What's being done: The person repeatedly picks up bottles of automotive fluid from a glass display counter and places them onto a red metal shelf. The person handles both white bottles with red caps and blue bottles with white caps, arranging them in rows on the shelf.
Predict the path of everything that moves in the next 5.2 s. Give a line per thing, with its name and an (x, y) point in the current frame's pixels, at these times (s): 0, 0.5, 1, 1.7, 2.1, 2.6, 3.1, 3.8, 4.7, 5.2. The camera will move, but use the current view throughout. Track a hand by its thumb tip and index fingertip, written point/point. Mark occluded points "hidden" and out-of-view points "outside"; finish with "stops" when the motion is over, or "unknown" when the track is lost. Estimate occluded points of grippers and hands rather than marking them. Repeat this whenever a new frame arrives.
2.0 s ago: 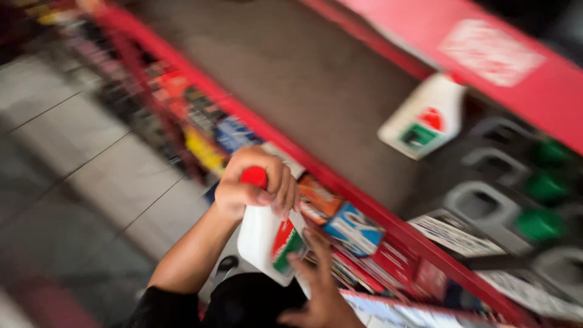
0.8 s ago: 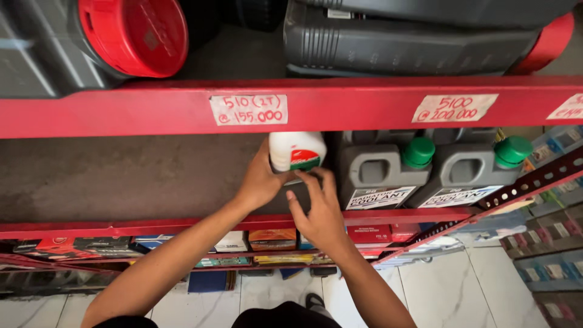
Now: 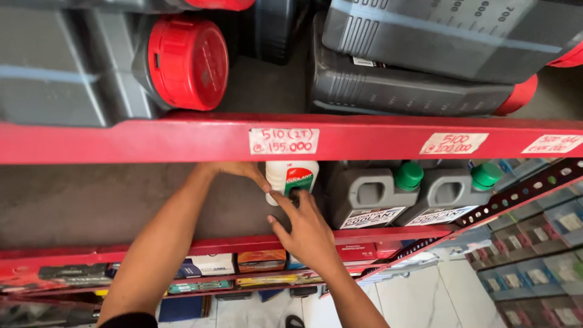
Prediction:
white coolant bottle with red cap: (291, 178) (276, 159) (271, 146) (274, 149) (261, 142) (258, 148) (272, 134) hidden hidden hidden
left hand: (268, 189)/(275, 170) (258, 118)/(254, 106) (270, 109)/(268, 96) (251, 108)/(252, 96) (241, 106)/(242, 94) (216, 108)/(216, 97) (205, 117)/(202, 109) outside unknown
right hand: (270, 219)/(272, 191) (264, 195)/(268, 168) (266, 181)/(271, 155) (276, 171)/(282, 159) (268, 172)/(276, 155) (259, 181)/(267, 165) (256, 187)/(267, 178) (207, 315)/(202, 314) outside outside

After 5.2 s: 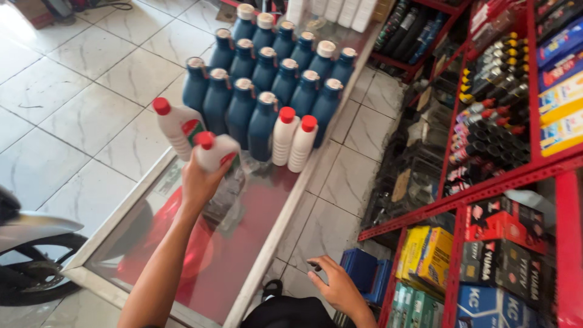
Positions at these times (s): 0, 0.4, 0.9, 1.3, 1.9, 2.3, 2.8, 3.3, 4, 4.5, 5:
white coolant bottle with red cap: (215, 153) (297, 271) outside outside outside outside outside outside stops
left hand: (228, 161)/(210, 146) (299, 263)/(293, 250) outside/(439, 317) outside outside outside outside outside (355, 285)/(356, 264) (265, 178)/(260, 152) (265, 124)/(257, 93)
right hand: (309, 274)/(309, 261) (323, 296)/(317, 273) outside outside outside outside outside outside outside/(398, 318) (348, 278)/(348, 266) (305, 243)/(306, 232)

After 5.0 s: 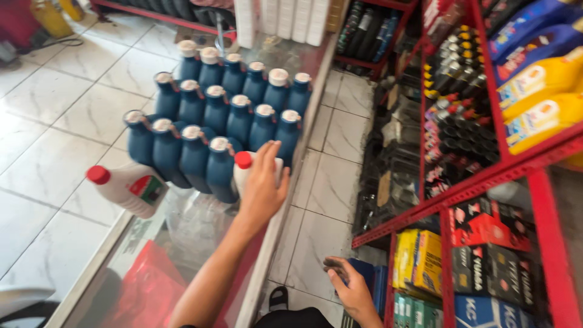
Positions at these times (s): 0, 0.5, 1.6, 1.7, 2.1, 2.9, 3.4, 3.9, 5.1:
white coolant bottle with red cap: (274, 169) (286, 167) outside outside outside hidden hidden hidden hidden
white coolant bottle with red cap: (244, 173) (244, 173) hidden hidden hidden hidden hidden hidden (206, 183)
left hand: (285, 169)/(275, 140) (295, 174)/(275, 151) outside outside outside outside outside (434, 280)/(431, 276) (189, 271)/(183, 257)
right hand: (329, 272)/(327, 260) (311, 261)/(308, 249) outside outside outside outside outside (432, 309)/(431, 300) (193, 181)/(206, 151)

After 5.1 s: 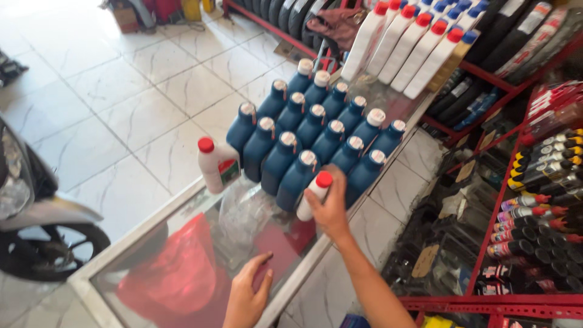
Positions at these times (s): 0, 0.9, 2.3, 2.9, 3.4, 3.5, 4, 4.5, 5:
white coolant bottle with red cap: (314, 196) (345, 301) outside outside outside outside outside stops
left hand: (270, 272)/(268, 255) (349, 318)/(344, 281) outside outside outside outside outside outside (347, 270)/(349, 250)
right hand: (307, 190)/(328, 168) (355, 318)/(371, 297) outside outside outside outside outside outside outside

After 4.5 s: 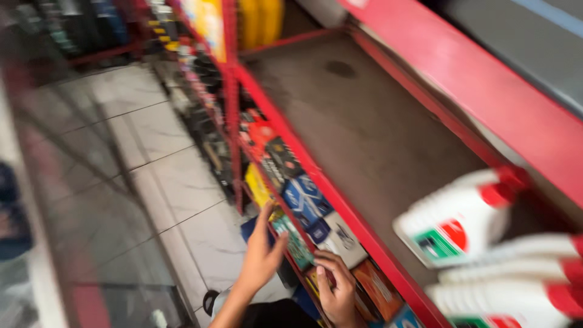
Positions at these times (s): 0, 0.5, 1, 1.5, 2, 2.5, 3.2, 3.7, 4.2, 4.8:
white coolant bottle with red cap: outside outside outside outside outside outside (127, 321) (298, 289) outside (436, 304)
left hand: (285, 234)/(268, 202) (129, 319)/(118, 302) outside outside outside outside outside (302, 320)/(294, 280) outside (443, 307)/(460, 270)
right hand: (319, 266)/(317, 260) (225, 281)/(221, 272) outside outside outside outside outside/(79, 319) (304, 317)/(321, 282) outside outside

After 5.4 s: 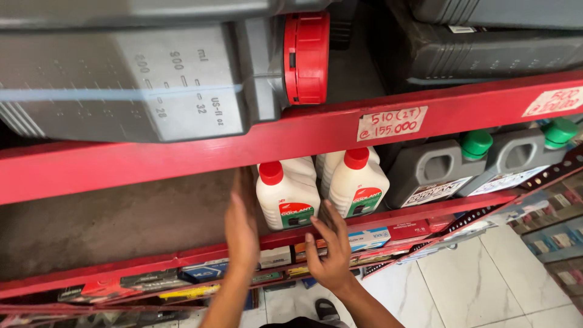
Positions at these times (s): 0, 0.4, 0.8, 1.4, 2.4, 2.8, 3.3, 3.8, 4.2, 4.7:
white coolant bottle with red cap: (287, 197) (284, 191) (258, 207) stops
left hand: (233, 192)/(240, 168) (240, 165)/(259, 155) (213, 184)/(215, 163) outside outside outside outside outside outside outside
right hand: (311, 234)/(314, 216) (310, 232)/(310, 218) (298, 248)/(296, 239) (255, 323)/(247, 323) outside outside outside outside outside outside

